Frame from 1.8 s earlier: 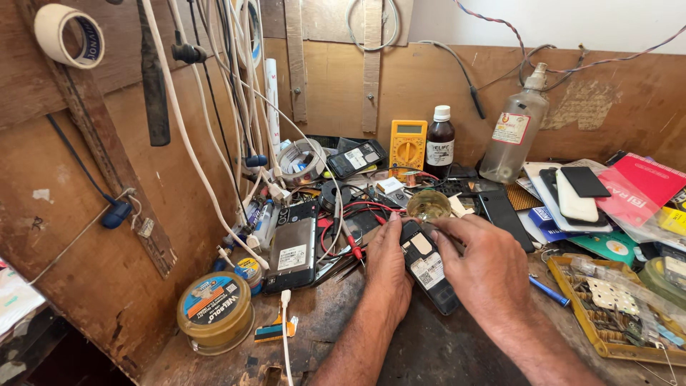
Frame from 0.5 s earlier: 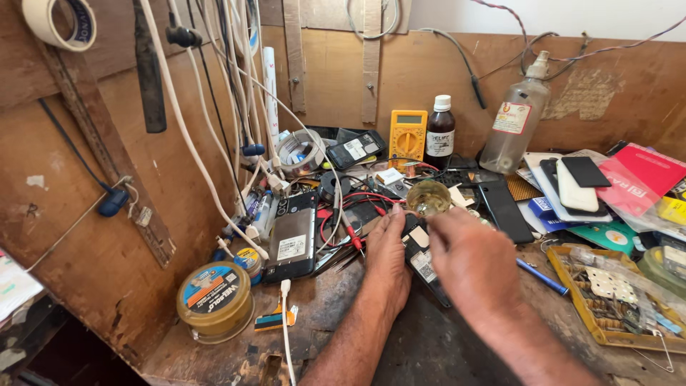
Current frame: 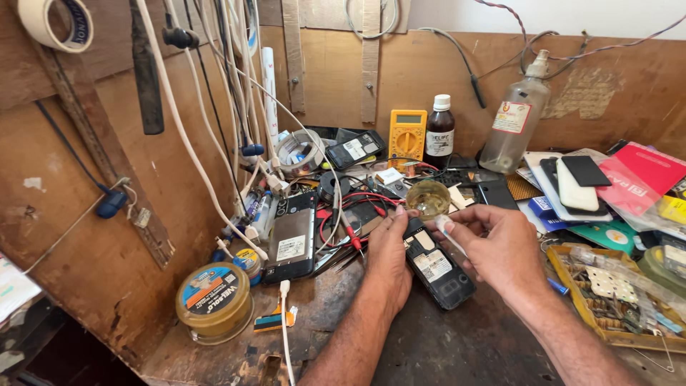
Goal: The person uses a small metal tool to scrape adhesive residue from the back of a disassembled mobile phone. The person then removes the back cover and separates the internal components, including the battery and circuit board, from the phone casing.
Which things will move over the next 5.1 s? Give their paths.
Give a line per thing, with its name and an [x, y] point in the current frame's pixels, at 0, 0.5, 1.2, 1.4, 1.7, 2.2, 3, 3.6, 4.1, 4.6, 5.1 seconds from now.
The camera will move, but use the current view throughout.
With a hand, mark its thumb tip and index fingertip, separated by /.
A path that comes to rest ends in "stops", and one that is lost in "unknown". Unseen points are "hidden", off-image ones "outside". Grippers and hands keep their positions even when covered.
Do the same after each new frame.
small metal blade tool: [452, 238] [463, 259] [503, 221] [554, 225] [554, 248] [554, 255] [506, 290] [557, 271] [552, 268] [531, 259] [505, 271]
black phone back housing: [435, 265] [430, 261] [459, 221] [500, 202] [511, 212] stops
phone circuit board with screen: [433, 265] [430, 264] [426, 274] [426, 272] [427, 275] [428, 277] [440, 253] [481, 255] [450, 246] [454, 240] [447, 236]
black phone front casing with keypad: hidden hidden [430, 279] [429, 276] [430, 279] [431, 281] [442, 256] [481, 258] [451, 247] [455, 241] [449, 237]
left hand: [398, 208]/[417, 213] [383, 209]/[414, 215] [371, 205]/[422, 221] [369, 203]/[429, 214] [372, 203]/[431, 215] [374, 203]/[429, 213] [384, 203]/[414, 205] [447, 242]/[469, 234] [444, 233]/[463, 228] [451, 247]/[452, 224] [436, 236]/[440, 217]
right hand: [448, 226]/[452, 229] [421, 290]/[467, 283] [459, 249]/[493, 251] [502, 239]/[542, 251] [517, 261]/[560, 259] [515, 259]/[553, 249] [460, 297]/[478, 253] [510, 267]/[524, 236] [508, 254]/[515, 247] [557, 245]/[512, 243] [491, 264]/[498, 249]

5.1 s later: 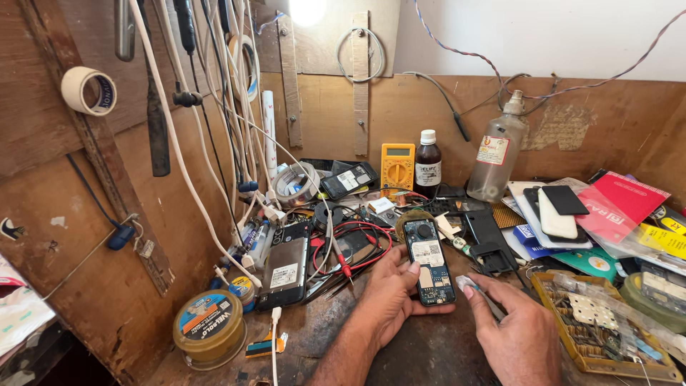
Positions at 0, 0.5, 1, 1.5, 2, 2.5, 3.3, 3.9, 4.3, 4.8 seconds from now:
phone circuit board with screen: [429, 263] [430, 265] [430, 266] [439, 272] [438, 279] [434, 279] [428, 278] [425, 286] [423, 286] [418, 283]
black phone front casing with keypad: [430, 264] [432, 266] [432, 268] [441, 276] [441, 282] [440, 283] [433, 280] [440, 280] [441, 280] [446, 282]
left hand: [418, 262]/[422, 245] [423, 271]/[425, 250] [424, 271]/[423, 250] [425, 268]/[438, 254] [425, 258]/[440, 249] [424, 272]/[423, 246] [419, 251]/[435, 256] [414, 250]/[432, 255] [414, 249]/[434, 253] [408, 252]/[432, 254]
right hand: [466, 288]/[474, 274] [463, 290]/[467, 275] [462, 288]/[469, 278] [466, 285]/[462, 281] [459, 292]/[462, 291] [454, 295]/[457, 294] [437, 311]/[442, 280] [454, 297]/[455, 275] [458, 297]/[461, 269] [463, 297]/[463, 267]

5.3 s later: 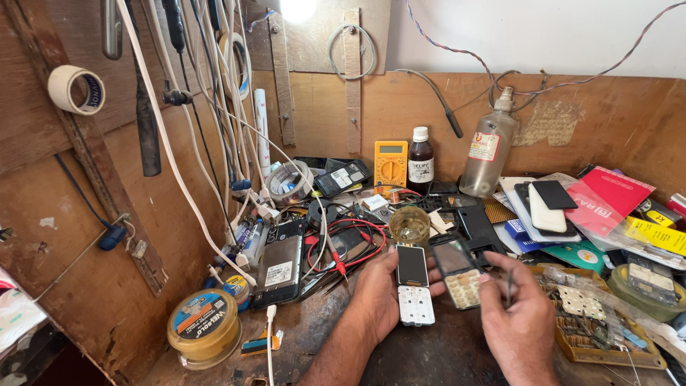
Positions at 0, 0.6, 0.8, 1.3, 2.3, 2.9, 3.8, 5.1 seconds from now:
small metal blade tool: [509, 289] [529, 273] [502, 284] [460, 259] [471, 304] [470, 307] [487, 284] [479, 285]
black phone front casing with keypad: [459, 273] [492, 263] [492, 258] stops
left hand: [396, 247]/[422, 248] [402, 248]/[431, 253] [408, 248]/[434, 254] [412, 251]/[442, 253] [396, 242]/[420, 235] [394, 239]/[422, 235] [415, 247]/[437, 244] [430, 268]/[437, 262]
right hand: [485, 281]/[491, 259] [506, 267]/[532, 250] [466, 274]/[478, 251] [413, 292]/[434, 239] [439, 303]/[442, 281] [434, 305]/[438, 283] [441, 279]/[461, 250] [447, 277]/[448, 268]

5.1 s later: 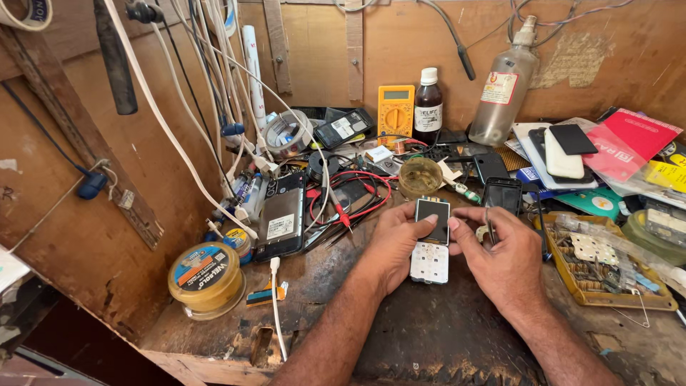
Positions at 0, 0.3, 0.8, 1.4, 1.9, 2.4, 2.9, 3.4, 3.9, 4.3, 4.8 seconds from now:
small metal blade tool: [490, 233] [490, 235] [472, 244] [485, 233] [495, 229] [492, 229] [495, 227] [513, 219] [517, 221] [524, 219] [529, 216]
phone circuit board with screen: [431, 241] [420, 233] [427, 230] [439, 233] [413, 228] [438, 241] [443, 241] [454, 229] [451, 222] [453, 221] [432, 208]
left hand: [436, 218]/[444, 211] [419, 209]/[426, 196] [423, 208]/[432, 193] [430, 210]/[429, 199] [400, 205]/[394, 192] [427, 217]/[430, 202] [432, 217]/[434, 203] [463, 234]/[446, 192] [466, 236]/[440, 192] [458, 237]/[441, 191] [436, 200]/[444, 187]
right hand: [455, 225]/[457, 216] [456, 226]/[464, 217] [439, 238]/[450, 245] [449, 230]/[458, 241] [460, 225]/[465, 225] [461, 219]/[464, 244] [462, 223]/[457, 236] [477, 213]/[472, 223] [469, 215]/[467, 222] [474, 213]/[472, 225] [480, 205]/[478, 214]

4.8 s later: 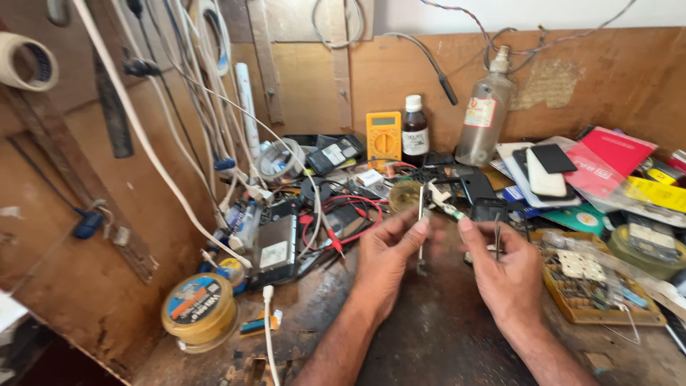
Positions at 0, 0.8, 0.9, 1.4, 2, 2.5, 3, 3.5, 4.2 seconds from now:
small metal blade tool: [497, 240] [468, 255] [468, 258] [445, 273] [460, 282] stops
phone circuit board with screen: [421, 231] [418, 233] [417, 234] [412, 232] [415, 232] [417, 232] [429, 229] [440, 241] [441, 247]
left hand: [424, 223]/[432, 209] [399, 219]/[424, 213] [397, 220]/[422, 213] [394, 219]/[416, 211] [394, 219]/[420, 208] [397, 214]/[421, 211] [443, 238]/[419, 203] [450, 257]/[433, 207] [452, 256]/[434, 212]
right hand: [467, 226]/[466, 234] [455, 250]/[459, 238] [453, 251]/[460, 240] [438, 262]/[448, 257] [442, 261]/[449, 256] [446, 254]/[456, 237] [472, 228]/[473, 223] [480, 228]/[465, 237] [479, 229]/[466, 244]

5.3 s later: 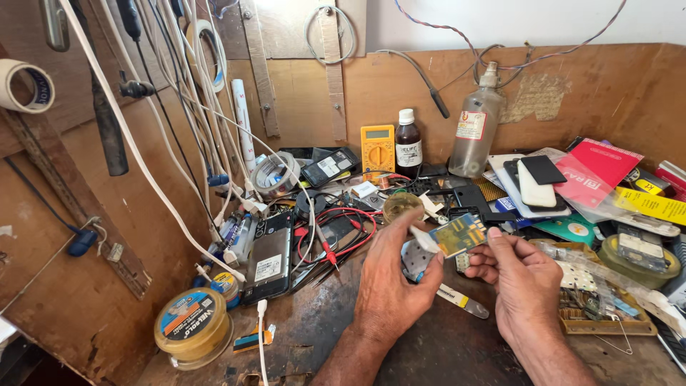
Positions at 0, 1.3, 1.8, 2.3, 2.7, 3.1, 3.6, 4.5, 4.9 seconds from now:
left hand: [437, 259]/[416, 210] [429, 273]/[425, 209] [432, 279]/[438, 221] [431, 273]/[416, 219] [430, 272]/[415, 220] [431, 273]/[419, 222] [433, 278]/[431, 226] [425, 272]/[417, 221] [426, 273]/[415, 219]
right hand: [495, 232]/[487, 242] [459, 244]/[472, 242] [455, 254]/[468, 254] [453, 253]/[460, 250] [441, 261]/[453, 258] [448, 258]/[457, 256] [450, 263]/[458, 259] [450, 256]/[458, 260] [450, 257]/[458, 262]

